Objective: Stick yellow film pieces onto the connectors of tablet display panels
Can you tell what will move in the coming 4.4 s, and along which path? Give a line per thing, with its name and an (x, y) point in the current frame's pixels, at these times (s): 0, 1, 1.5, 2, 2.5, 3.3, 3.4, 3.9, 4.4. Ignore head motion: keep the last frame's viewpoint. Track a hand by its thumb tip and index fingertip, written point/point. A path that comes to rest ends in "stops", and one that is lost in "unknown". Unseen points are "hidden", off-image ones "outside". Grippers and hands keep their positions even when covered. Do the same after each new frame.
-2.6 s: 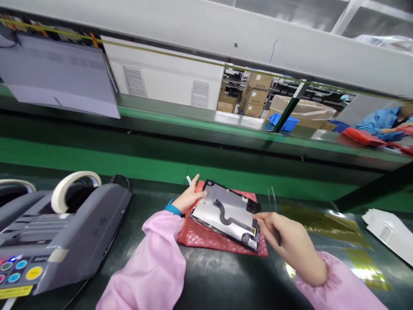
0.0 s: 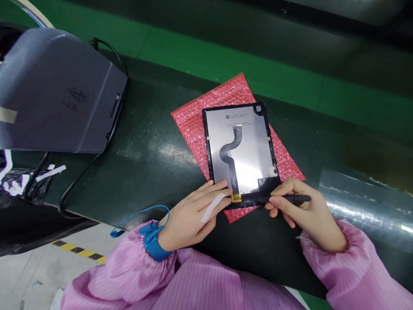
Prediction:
black tweezers: (279, 199) (278, 199) (278, 199) (279, 198) (279, 195) (278, 195) (278, 195) (278, 195) (290, 184)
white tape strip: (213, 207) (215, 208) (215, 207) (215, 206) (215, 207) (213, 206) (213, 206) (222, 211) (230, 215)
left hand: (213, 211)/(238, 203) (217, 208)/(234, 202) (217, 208)/(235, 201) (217, 208)/(238, 199) (216, 208)/(236, 200) (218, 208)/(237, 198) (218, 208)/(237, 199) (223, 209)/(238, 201) (232, 208)/(242, 198)
right hand: (269, 199)/(275, 201) (267, 199)/(273, 201) (268, 199)/(274, 202) (271, 197)/(275, 199) (270, 194)/(274, 196) (268, 193)/(274, 198) (269, 193)/(273, 198) (268, 195)/(273, 199) (288, 180)/(289, 184)

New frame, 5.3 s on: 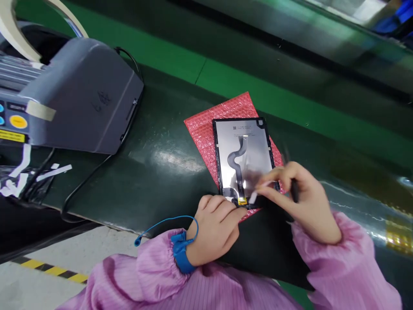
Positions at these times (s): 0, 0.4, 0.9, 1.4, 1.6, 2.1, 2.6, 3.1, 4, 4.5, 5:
tablet display panel: (244, 160) (240, 163) (240, 163) (240, 163) (239, 164) (240, 164) (242, 165) (284, 67) (334, 56) stops
red bubble wrap sheet: (239, 154) (239, 154) (239, 154) (239, 154) (239, 154) (239, 154) (240, 160) (278, 56) (308, 50) stops
black tweezers: (292, 179) (254, 151) (251, 148) (245, 149) (256, 133) (264, 148) (289, 163) outside (357, 221) (351, 227) (350, 223)
white tape strip: (256, 194) (231, 184) (232, 181) (231, 178) (232, 174) (232, 175) (232, 173) (277, 90) (328, 62) stops
small yellow film piece: (242, 202) (242, 202) (242, 202) (242, 202) (242, 202) (242, 202) (242, 202) (297, 113) (340, 86) stops
left hand: (234, 218)/(247, 213) (222, 204)/(228, 196) (233, 209)/(233, 198) (234, 209)/(233, 197) (235, 207)/(232, 196) (233, 207)/(228, 192) (235, 210)/(228, 188) (232, 208)/(228, 188) (250, 217)/(259, 201) (292, 246)/(303, 228) (302, 251)/(309, 230)
right hand: (260, 191)/(287, 194) (231, 163)/(252, 165) (229, 161)/(249, 162) (225, 162)/(248, 151) (225, 150)/(247, 142) (226, 176)/(246, 165) (262, 170)/(286, 166) (366, 34)/outside (349, 212)/(341, 216) (339, 218)/(333, 220) (339, 214)/(331, 217)

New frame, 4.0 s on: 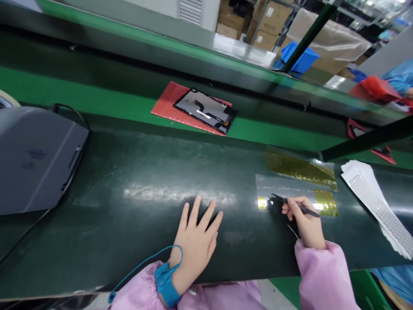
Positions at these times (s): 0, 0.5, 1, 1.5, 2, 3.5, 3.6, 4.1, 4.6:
left hand: (217, 232)/(222, 214) (257, 247)/(262, 226) (267, 248)/(268, 226) stops
right hand: (288, 200)/(287, 205) (281, 207)/(281, 211) (280, 204)/(279, 209) (282, 206)/(281, 210) (280, 203)/(279, 207) (287, 199)/(286, 203) (285, 204)/(283, 206) (281, 203)/(278, 204) (279, 201)/(280, 204)

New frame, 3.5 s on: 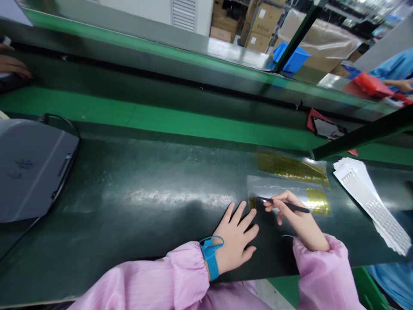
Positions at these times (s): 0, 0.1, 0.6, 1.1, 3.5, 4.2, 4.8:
black tweezers: (284, 204) (281, 208) (278, 208) (277, 208) (302, 128) (226, 192) (210, 190)
small yellow film piece: (253, 203) (253, 203) (252, 203) (253, 203) hidden hidden (190, 188)
tablet display panel: (331, 131) (331, 131) (331, 131) (331, 131) (285, 119) (192, 167) (170, 170)
red bubble wrap sheet: (329, 132) (329, 132) (329, 132) (329, 132) (281, 118) (203, 169) (186, 174)
left hand: (256, 248)/(258, 227) (256, 249)/(258, 228) (257, 248)/(258, 226) (257, 249)/(258, 227) (246, 229)/(251, 226) (193, 166)/(190, 158) (159, 170)/(165, 155)
right hand: (274, 200)/(274, 203) (272, 205)/(272, 207) (269, 203)/(268, 204) (267, 202)/(270, 205) (297, 129)/(298, 132) (210, 195)/(216, 197) (201, 190)/(207, 190)

